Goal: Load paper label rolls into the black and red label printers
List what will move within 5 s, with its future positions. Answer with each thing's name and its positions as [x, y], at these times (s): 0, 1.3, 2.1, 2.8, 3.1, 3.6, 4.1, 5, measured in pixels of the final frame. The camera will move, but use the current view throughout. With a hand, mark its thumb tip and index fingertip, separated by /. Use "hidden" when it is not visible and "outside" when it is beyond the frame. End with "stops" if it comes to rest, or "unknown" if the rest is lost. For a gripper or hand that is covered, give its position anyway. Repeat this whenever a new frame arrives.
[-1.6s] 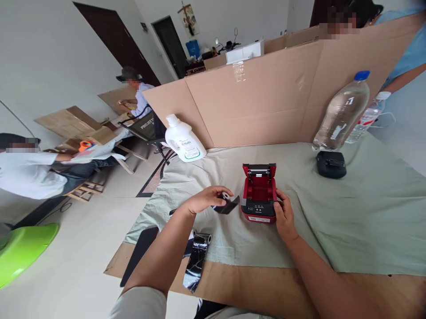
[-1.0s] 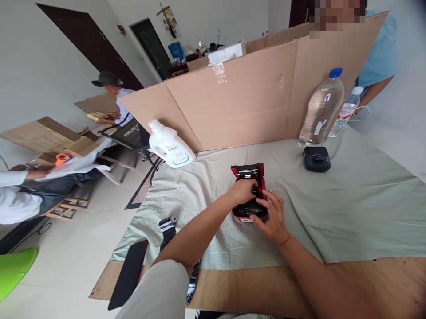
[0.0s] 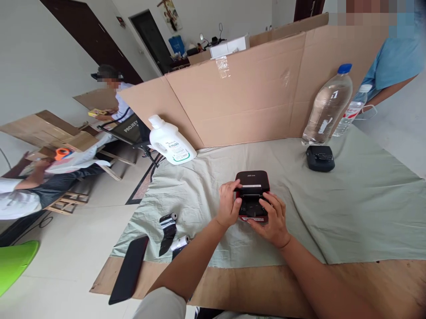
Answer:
red and black label printer: [253, 196] [253, 197] [187, 165] stops
small black label printer: [320, 159] [320, 159] [320, 159] [320, 159] [318, 155] [255, 209] [254, 214] [254, 214]
left hand: [239, 199]/[241, 181] [234, 193]/[243, 188] [176, 161]/[179, 161] [239, 186]/[238, 180] [249, 202]/[250, 196] [245, 215]/[247, 211] [243, 212]/[242, 196] [245, 212]/[245, 197]
right hand: [249, 218]/[259, 201] [273, 201]/[265, 188] [252, 212]/[250, 198] [292, 165]/[303, 155] [305, 163]/[322, 151] [249, 224]/[258, 202] [257, 215]/[261, 209] [264, 214]/[264, 203]

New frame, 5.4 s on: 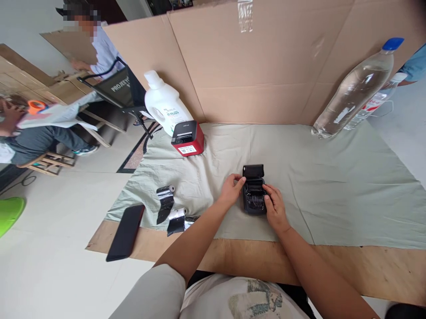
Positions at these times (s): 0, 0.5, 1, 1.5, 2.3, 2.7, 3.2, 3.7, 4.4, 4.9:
black label roll with long marbled strip: [193, 234] [193, 234] [193, 234] [193, 234] [193, 234] [217, 234] [256, 197] [254, 197] hidden hidden
black label roll: [254, 188] [258, 189] [259, 188] [218, 198] [187, 214] [183, 213] stops
left hand: [246, 179]/[244, 179] [256, 188]/[259, 185] [254, 188]/[257, 185] [218, 194]/[222, 186] [190, 222]/[199, 210] [212, 232]/[221, 223] [256, 191]/[259, 184] [249, 169]/[249, 162] [252, 201]/[254, 188] [246, 202]/[250, 187]
right hand: [267, 196]/[262, 186] [269, 195]/[264, 187] [269, 195]/[264, 187] [268, 196]/[264, 188] [266, 196]/[264, 187] [265, 196]/[263, 187] [260, 199]/[266, 186] [266, 202]/[260, 193] [260, 201]/[262, 186] [249, 206]/[259, 188]

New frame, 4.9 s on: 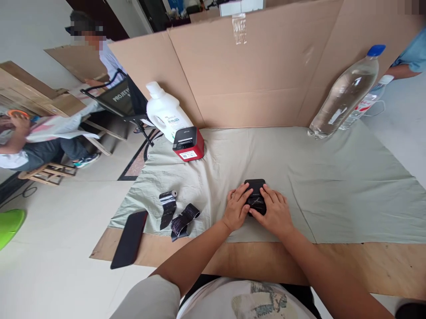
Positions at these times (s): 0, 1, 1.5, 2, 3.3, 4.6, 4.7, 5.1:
red and black label printer: [189, 144] [189, 144] [189, 144] [190, 144] [255, 183] stops
small black label printer: [255, 196] [323, 146] [327, 149] stops
left hand: [248, 203]/[251, 188] [243, 199]/[247, 200] [191, 159]/[192, 158] [178, 142]/[180, 139] [240, 190]/[244, 172] [257, 183]/[255, 179] [257, 183]/[256, 179] [260, 184]/[260, 175]
right hand: [251, 207]/[259, 188] [316, 152]/[326, 144] [262, 149]/[264, 147] [199, 153]/[201, 138] [254, 204]/[256, 196] [258, 204]/[269, 182] stops

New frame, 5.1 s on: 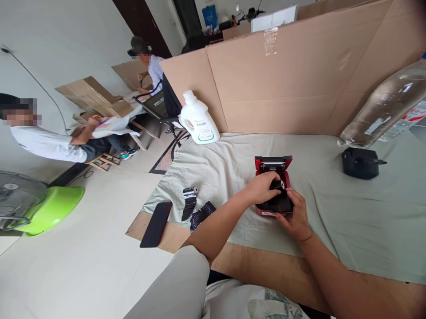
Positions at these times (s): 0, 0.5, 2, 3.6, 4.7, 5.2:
red and black label printer: [274, 191] [272, 189] [274, 188] [275, 189] [272, 190] [218, 144]
black label roll: [278, 188] [202, 194] stops
black label roll: [190, 199] [190, 199] [276, 188] hidden hidden hidden
left hand: [279, 192]/[280, 183] [204, 192]/[207, 185] [272, 190]/[278, 181] [267, 202]/[270, 187] [255, 189]/[258, 178] [208, 142]/[209, 140]
right hand: [276, 212]/[288, 192] [275, 210]/[287, 191] [281, 211]/[277, 203] [275, 212]/[281, 201] [284, 206]/[286, 186] [259, 202]/[260, 186]

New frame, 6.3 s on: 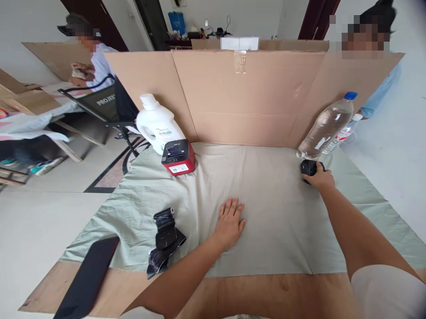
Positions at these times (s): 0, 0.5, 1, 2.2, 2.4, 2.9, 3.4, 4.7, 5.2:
small black label printer: [311, 168] [248, 206] [244, 213] [245, 213] [246, 213] [245, 214] [246, 214] [247, 211] [246, 209]
left hand: [244, 218]/[244, 205] [236, 216]/[239, 207] [229, 208]/[232, 196] [236, 212]/[235, 192] [236, 212]/[235, 192] [235, 210]/[237, 192] [236, 209]/[237, 192] [244, 203]/[247, 199] [247, 205]/[246, 200]
right hand: [302, 173]/[319, 164] [246, 216]/[255, 196] [248, 216]/[247, 212] [254, 212]/[255, 201] [251, 213]/[255, 200] [251, 214]/[255, 200] [250, 212]/[254, 197] [258, 203]/[256, 192] [258, 202]/[255, 195]

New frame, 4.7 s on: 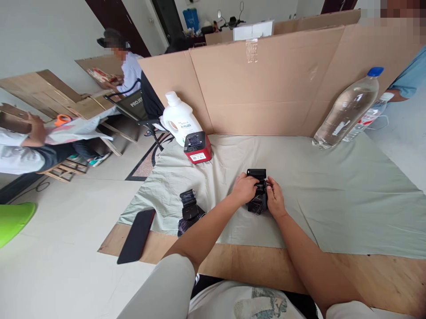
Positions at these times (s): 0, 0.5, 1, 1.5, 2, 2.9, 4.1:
black label roll with long marbled strip: [258, 195] [258, 191] [191, 197] [168, 224] [174, 213] stops
black label roll: [187, 223] [187, 223] [187, 223] [187, 223] [230, 215] [257, 189] hidden
left hand: [255, 186]/[259, 183] [259, 189]/[258, 184] [203, 189]/[204, 186] [179, 206]/[187, 195] [232, 211]/[237, 205] [255, 172]/[255, 168] [250, 199]/[249, 184]

